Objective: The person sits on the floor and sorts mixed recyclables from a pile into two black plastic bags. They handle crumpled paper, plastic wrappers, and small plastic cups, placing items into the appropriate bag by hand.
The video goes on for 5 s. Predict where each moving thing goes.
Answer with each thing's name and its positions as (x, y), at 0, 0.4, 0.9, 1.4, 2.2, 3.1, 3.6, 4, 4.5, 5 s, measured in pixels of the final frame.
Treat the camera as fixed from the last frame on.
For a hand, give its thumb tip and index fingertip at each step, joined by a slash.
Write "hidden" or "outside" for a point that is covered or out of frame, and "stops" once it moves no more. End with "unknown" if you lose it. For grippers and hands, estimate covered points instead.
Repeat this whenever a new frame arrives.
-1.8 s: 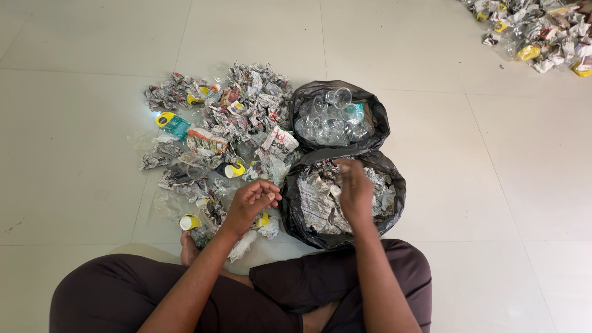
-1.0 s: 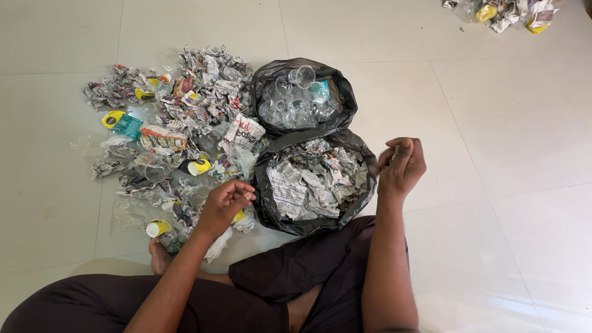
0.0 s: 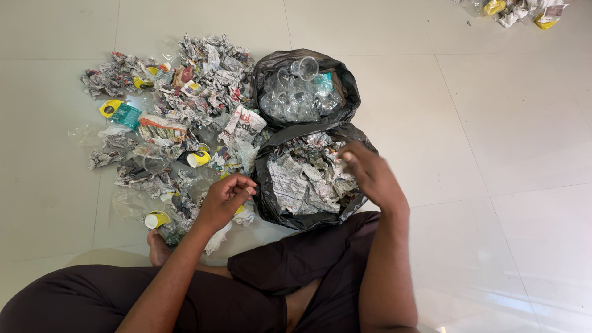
crumpled newspaper ball: (350, 163) (348, 177) (323, 189) hidden hidden hidden hidden hidden hidden hidden
left hand: (249, 192)/(253, 187) (249, 193)/(253, 187) (253, 194)/(256, 189) (274, 205)/(264, 188) (277, 213)/(273, 209) (281, 219)/(277, 215) (277, 218)/(276, 213) (278, 219)/(274, 215) (267, 204)/(265, 200) (267, 207)/(267, 205)
right hand: (347, 153)/(341, 160) (344, 178)/(343, 176) (323, 196)/(320, 192) (282, 196)/(283, 167) (280, 188)/(283, 163) (302, 185)/(306, 156) (303, 178)/(312, 155) (277, 190)/(280, 156) (283, 177)/(279, 167) (279, 187)/(275, 175)

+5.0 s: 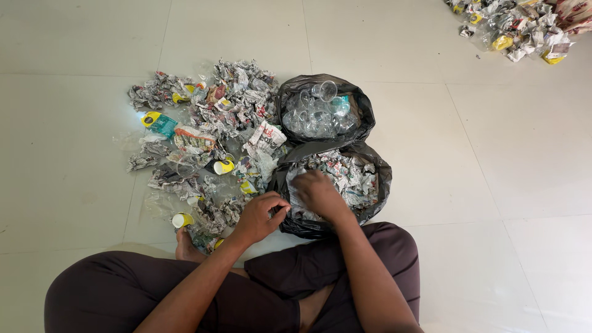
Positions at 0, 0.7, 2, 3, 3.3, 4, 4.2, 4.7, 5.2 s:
left hand: (288, 209)/(287, 208) (288, 216)/(290, 213) (241, 255)/(245, 255) (258, 258)/(247, 258) (272, 255)/(258, 258) (278, 258)/(267, 262) (278, 261)/(269, 260) (228, 182)/(223, 186) (216, 191)/(197, 181)
right hand: (298, 193)/(294, 182) (306, 192)/(313, 165) (316, 175)/(317, 172) (314, 172)/(313, 167) (312, 174)/(311, 169) (307, 177)/(307, 172) stops

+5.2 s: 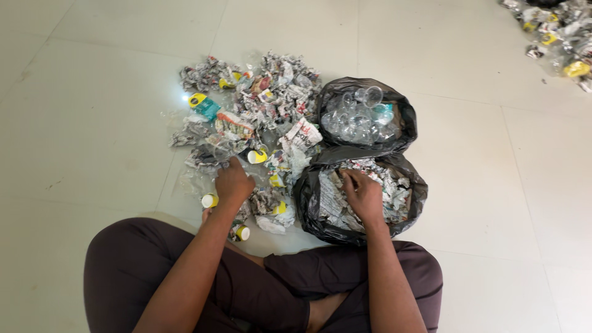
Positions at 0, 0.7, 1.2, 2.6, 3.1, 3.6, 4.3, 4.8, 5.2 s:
clear plastic cup: (225, 166) (299, 159) (322, 172) (356, 100) (356, 100) hidden hidden hidden hidden
left hand: (251, 177)/(235, 165) (290, 171)/(280, 161) (309, 184)/(300, 173) (296, 163)/(295, 157) (320, 111)/(323, 110) (328, 101)/(328, 95) (348, 83)/(340, 74) (347, 68)/(348, 68) (364, 69)/(362, 63)
right hand: (346, 176)/(344, 170) (320, 187)/(328, 164) (323, 187)/(336, 164) (425, 139)/(426, 139) (408, 142)/(414, 135) (420, 141)/(427, 128) (416, 135)/(420, 127) (419, 139)/(424, 127) (422, 138)/(427, 129)

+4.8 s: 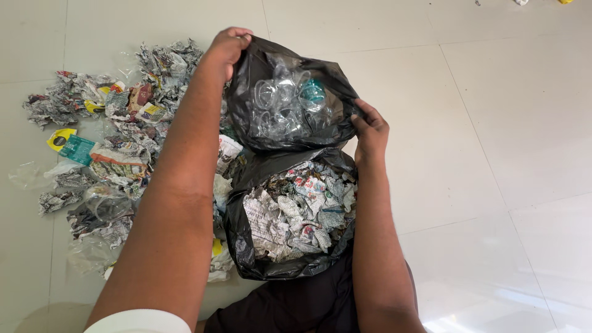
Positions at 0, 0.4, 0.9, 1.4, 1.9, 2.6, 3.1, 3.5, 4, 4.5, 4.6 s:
black bag of clear plastic cups: (291, 96) (294, 98) (299, 96) (297, 93) (299, 94) (295, 105) (292, 101) (292, 99) (298, 95) (297, 101) (294, 109)
left hand: (249, 39)/(252, 38) (268, 39)/(262, 31) (296, 35)/(292, 39) (292, 47)/(291, 32) (292, 32)/(284, 32) (257, 138)/(249, 134) (255, 91)/(253, 77) (255, 77)/(265, 66) (244, 103)/(243, 77) (137, 242)/(127, 224) (142, 232)/(133, 217)
right hand: (352, 118)/(356, 101) (356, 116)/(359, 102) (354, 118)/(358, 103) (351, 120)/(357, 102) (352, 120)/(357, 101) (341, 135)/(342, 131) (343, 126)/(342, 120) (341, 125)/(342, 111) (343, 122)/(349, 103) (347, 122)/(354, 105) (338, 134)/(338, 121)

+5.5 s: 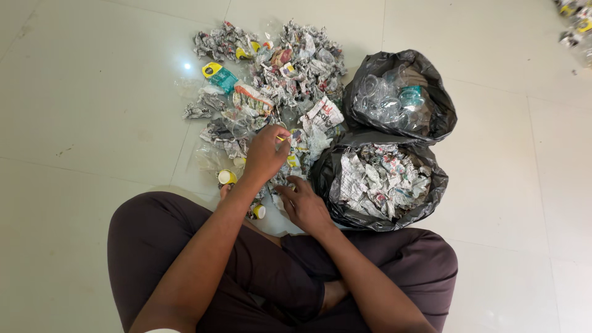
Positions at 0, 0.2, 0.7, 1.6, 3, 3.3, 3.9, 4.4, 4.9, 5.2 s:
crumpled newspaper ball: (280, 190) (280, 187) (300, 164) (315, 161) (400, 150) (475, 163) (447, 163) (421, 173) (399, 194) hidden
left hand: (287, 143)/(287, 135) (289, 143)/(289, 136) (292, 140)/(294, 138) (313, 167)/(309, 162) (314, 164)/(319, 156) (317, 171)/(320, 164) (369, 232)/(376, 216) (413, 246)/(413, 221) (412, 250)/(416, 225) (375, 231)/(383, 213)
right hand: (284, 201)/(278, 188) (278, 204)/(274, 189) (313, 172)/(316, 166) (322, 167)/(333, 160) (404, 154)/(401, 142) (478, 157)/(469, 159) (465, 150)/(451, 171) (425, 170)/(424, 167) (406, 193)/(401, 192) (404, 180)/(400, 178)

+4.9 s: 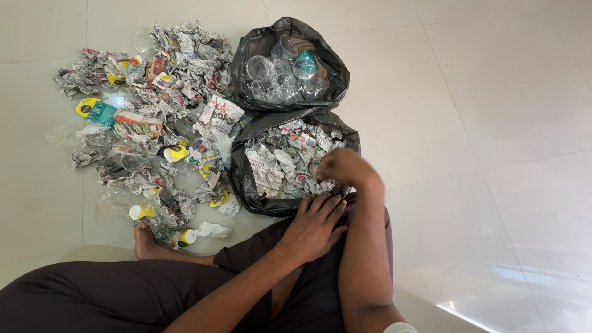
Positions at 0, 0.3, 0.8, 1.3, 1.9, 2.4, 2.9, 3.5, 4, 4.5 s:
clear plastic cup: hidden hidden hidden hidden hidden (152, 200) (162, 182) (219, 172) (297, 78) (284, 57)
left hand: (343, 230)/(341, 203) (296, 228)/(299, 207) (133, 167)/(132, 162) (159, 198)/(160, 197) (146, 207)/(142, 198) (151, 205)/(150, 202) (155, 176)/(147, 172) (207, 178)/(211, 188) (218, 178)/(221, 180) (216, 178)/(219, 179)
right hand: (325, 173)/(322, 173) (317, 161)/(314, 161) (256, 165)/(258, 159) (257, 166)/(258, 160) (257, 165)/(258, 159) (251, 167)/(252, 161) (239, 172)/(238, 163) (211, 197)/(214, 154) (285, 91)/(301, 65) (278, 72)/(289, 53)

